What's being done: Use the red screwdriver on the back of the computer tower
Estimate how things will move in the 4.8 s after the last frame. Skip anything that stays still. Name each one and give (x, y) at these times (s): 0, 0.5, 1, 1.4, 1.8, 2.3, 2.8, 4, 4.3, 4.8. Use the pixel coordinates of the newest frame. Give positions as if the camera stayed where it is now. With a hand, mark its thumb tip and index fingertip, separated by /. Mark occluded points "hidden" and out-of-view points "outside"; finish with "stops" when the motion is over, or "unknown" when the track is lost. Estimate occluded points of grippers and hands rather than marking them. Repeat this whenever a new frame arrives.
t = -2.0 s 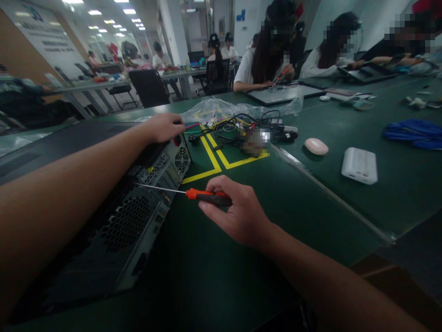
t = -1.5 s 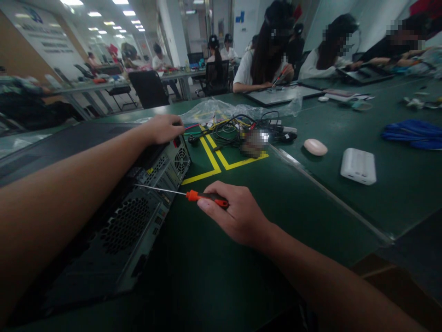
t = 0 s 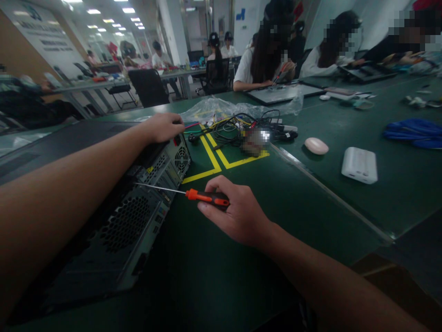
right hand: (200, 205)/(207, 199) (200, 204)/(205, 200) (197, 202)/(205, 198) (203, 204)/(210, 197) (201, 205)/(209, 197) (200, 204)/(209, 199) (193, 205)/(204, 198) (190, 212)/(204, 195) stops

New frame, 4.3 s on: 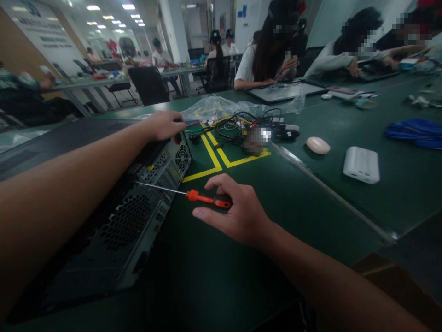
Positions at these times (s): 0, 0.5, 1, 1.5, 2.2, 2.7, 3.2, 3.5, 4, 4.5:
right hand: (192, 211)/(204, 194) (190, 213)/(204, 194) (189, 214)/(204, 194) (203, 207)/(209, 196) (198, 200)/(209, 202) (202, 207)/(210, 199) (201, 204)/(209, 200) (199, 202)/(206, 200) (201, 208)/(207, 199) (203, 203)/(208, 200)

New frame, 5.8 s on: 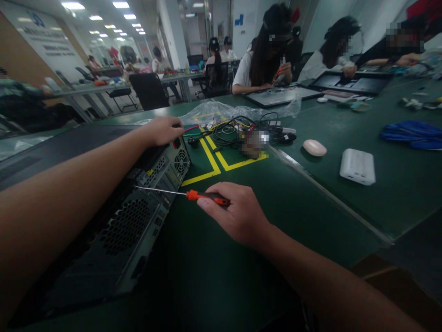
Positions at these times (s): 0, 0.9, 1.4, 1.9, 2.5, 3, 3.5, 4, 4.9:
right hand: (197, 199)/(203, 203) (200, 207)/(205, 200) (200, 206)/(204, 201) (200, 205)/(203, 202) (198, 202)/(200, 200) (200, 209)/(206, 200) (200, 207)/(205, 200) (200, 207)/(204, 202) (195, 208)/(201, 205)

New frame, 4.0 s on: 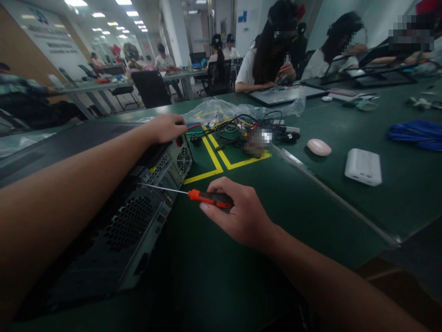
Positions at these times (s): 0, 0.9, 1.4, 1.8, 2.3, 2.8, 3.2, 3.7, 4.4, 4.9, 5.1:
red and black screwdriver: (190, 194) (191, 195) (196, 205) (189, 210) (193, 211) (187, 207) (177, 213) (163, 216) (153, 215) (173, 209) (181, 209)
right hand: (203, 205)/(208, 200) (198, 207)/(204, 203) (207, 213)/(214, 211) (201, 218)/(205, 216) (205, 218)/(210, 218) (199, 215)/(196, 210) (190, 224)/(186, 220) (183, 239)/(172, 227) (177, 241)/(156, 225) (190, 221)/(195, 211) (201, 218)/(209, 211)

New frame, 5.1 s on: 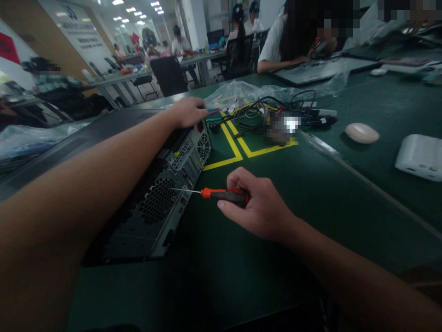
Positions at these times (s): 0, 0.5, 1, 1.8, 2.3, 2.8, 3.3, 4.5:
red and black screwdriver: (204, 193) (220, 189) (226, 175) (218, 180) (216, 179) (215, 175) (214, 177) (214, 180)
right hand: (223, 203)/(232, 197) (226, 196)/(227, 193) (232, 183)/(231, 180) (225, 188)/(221, 184) (222, 188)/(220, 183) (220, 180)/(217, 175) (221, 187)/(221, 179) (220, 188)/(217, 180)

